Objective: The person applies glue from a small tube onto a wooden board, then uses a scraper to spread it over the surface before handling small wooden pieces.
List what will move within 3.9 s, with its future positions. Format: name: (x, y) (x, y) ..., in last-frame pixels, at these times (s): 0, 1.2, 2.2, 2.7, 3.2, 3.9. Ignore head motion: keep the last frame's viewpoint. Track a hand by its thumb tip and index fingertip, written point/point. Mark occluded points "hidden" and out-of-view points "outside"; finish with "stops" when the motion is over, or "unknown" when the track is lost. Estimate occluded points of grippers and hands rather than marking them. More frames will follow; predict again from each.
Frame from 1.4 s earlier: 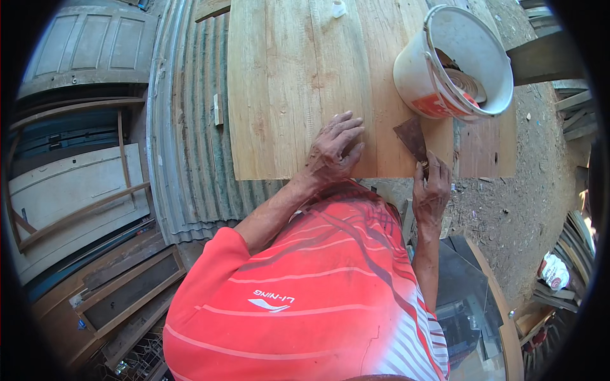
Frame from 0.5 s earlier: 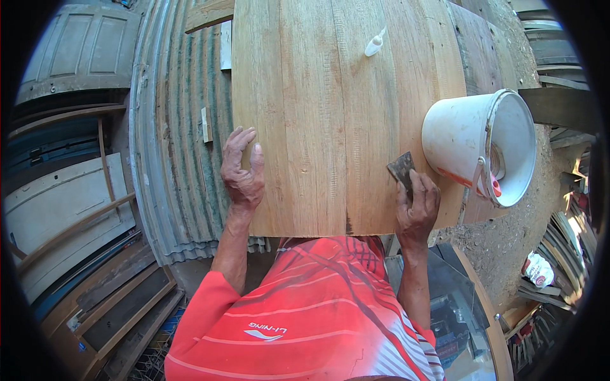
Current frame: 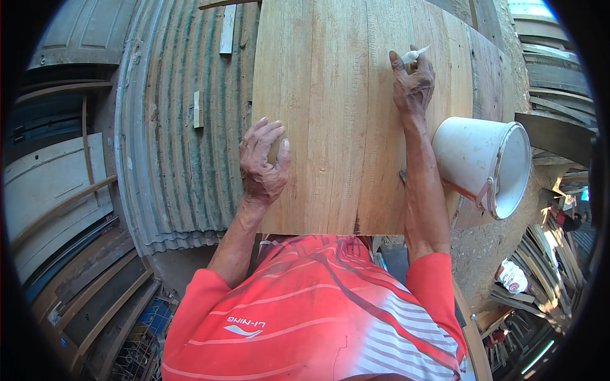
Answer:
small white glue bottle with nozzle: (411, 58) (398, 87) (396, 94) (395, 96) (395, 101) (394, 106)
right hand: (390, 56)/(411, 51) (394, 87)/(397, 87) (391, 92)/(395, 93) (390, 94)/(393, 95) (390, 99)/(392, 100) (389, 105)/(392, 104)

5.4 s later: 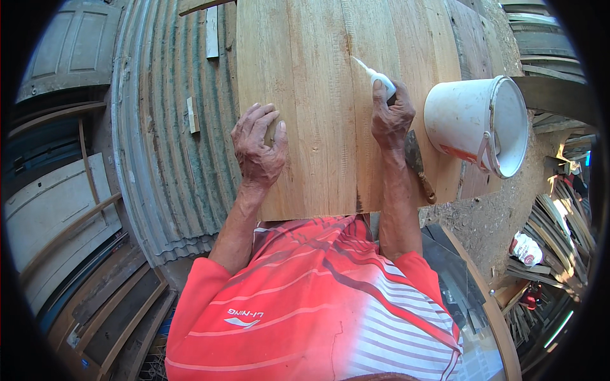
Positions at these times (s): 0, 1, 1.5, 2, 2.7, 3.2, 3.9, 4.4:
small white glue bottle with nozzle: (381, 84) (382, 88) (383, 91) (382, 92) (382, 95) (382, 99) stops
right hand: (377, 82)/(380, 83) (377, 87)/(381, 90) (379, 90)/(381, 90) (378, 91)/(381, 92) (379, 95)/(382, 94) (379, 98)/(383, 99) (381, 102)/(383, 103) (380, 103)/(383, 105)

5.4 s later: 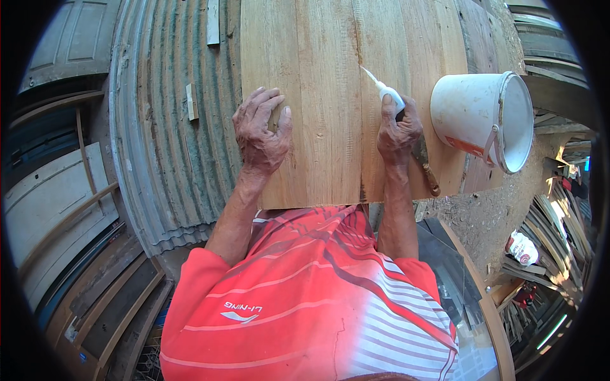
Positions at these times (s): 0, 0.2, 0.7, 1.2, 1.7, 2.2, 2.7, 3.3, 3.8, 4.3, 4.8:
small white glue bottle with nozzle: (389, 95) (390, 95) (390, 97) (390, 98) (390, 100) (391, 106) (389, 105) (391, 105) (391, 105) (392, 107) (392, 113)
right hand: (386, 97)/(389, 96) (386, 97)/(390, 96) (387, 99)/(389, 99) (388, 100)/(390, 100) (388, 102)/(389, 102) (389, 107)/(391, 107) (388, 106)/(390, 106) (391, 104)/(392, 108) (391, 107)/(391, 109) (391, 107)/(392, 108) (391, 113)/(392, 113)

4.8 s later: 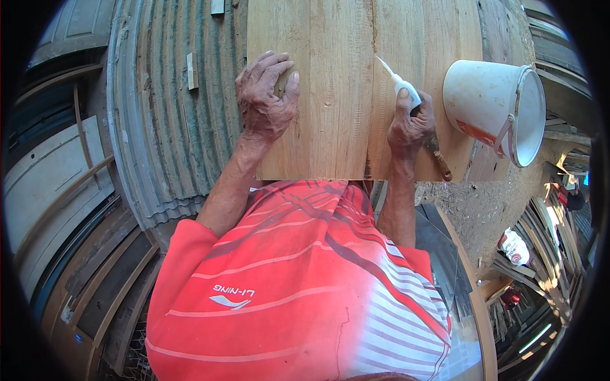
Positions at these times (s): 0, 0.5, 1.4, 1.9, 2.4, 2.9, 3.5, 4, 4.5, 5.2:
right hand: (403, 89)/(404, 89) (403, 88)/(402, 89) (402, 94)/(403, 95) (402, 94)/(402, 96) (404, 98)/(404, 97) (402, 100)/(402, 98) (402, 99)/(402, 98) (400, 103)/(401, 102) stops

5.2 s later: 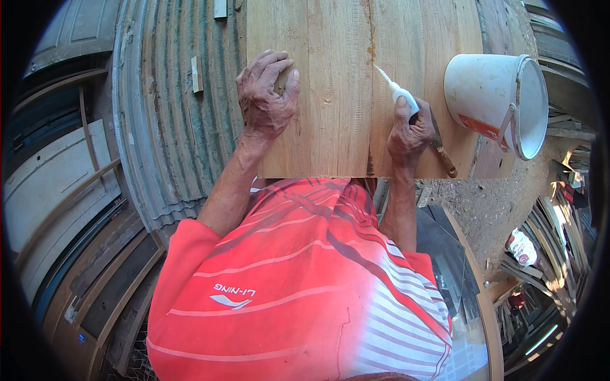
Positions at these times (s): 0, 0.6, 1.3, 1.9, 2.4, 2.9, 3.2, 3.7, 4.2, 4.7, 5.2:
small white glue bottle with nozzle: (402, 97) (402, 101) (402, 104) (403, 105) (406, 102) (385, 86) (367, 74) (353, 51) (349, 40) stops
right hand: (402, 100)/(402, 100) (400, 103)/(402, 103) (401, 106)/(404, 104) (401, 107)/(403, 107) (406, 106)/(405, 104) (385, 91)/(384, 87) (363, 77)/(364, 74) (349, 54)/(350, 55) (345, 40)/(347, 42) stops

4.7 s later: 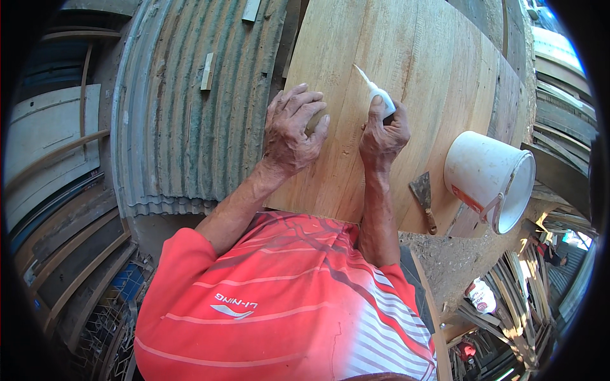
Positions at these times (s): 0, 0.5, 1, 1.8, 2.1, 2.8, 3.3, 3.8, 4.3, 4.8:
small white glue bottle with nozzle: (380, 98) (381, 100) (382, 102) (381, 106) (380, 107) (380, 110) (379, 112) (379, 112) (378, 116) (380, 117)
right hand: (377, 99)/(378, 98) (378, 101)/(378, 102) (378, 103)/(378, 101) (377, 107)/(378, 106) (376, 107)/(377, 106) (376, 111)/(377, 110) (376, 113)/(377, 112) (376, 113)/(375, 114) (375, 117)/(377, 115) (377, 119)/(378, 117)

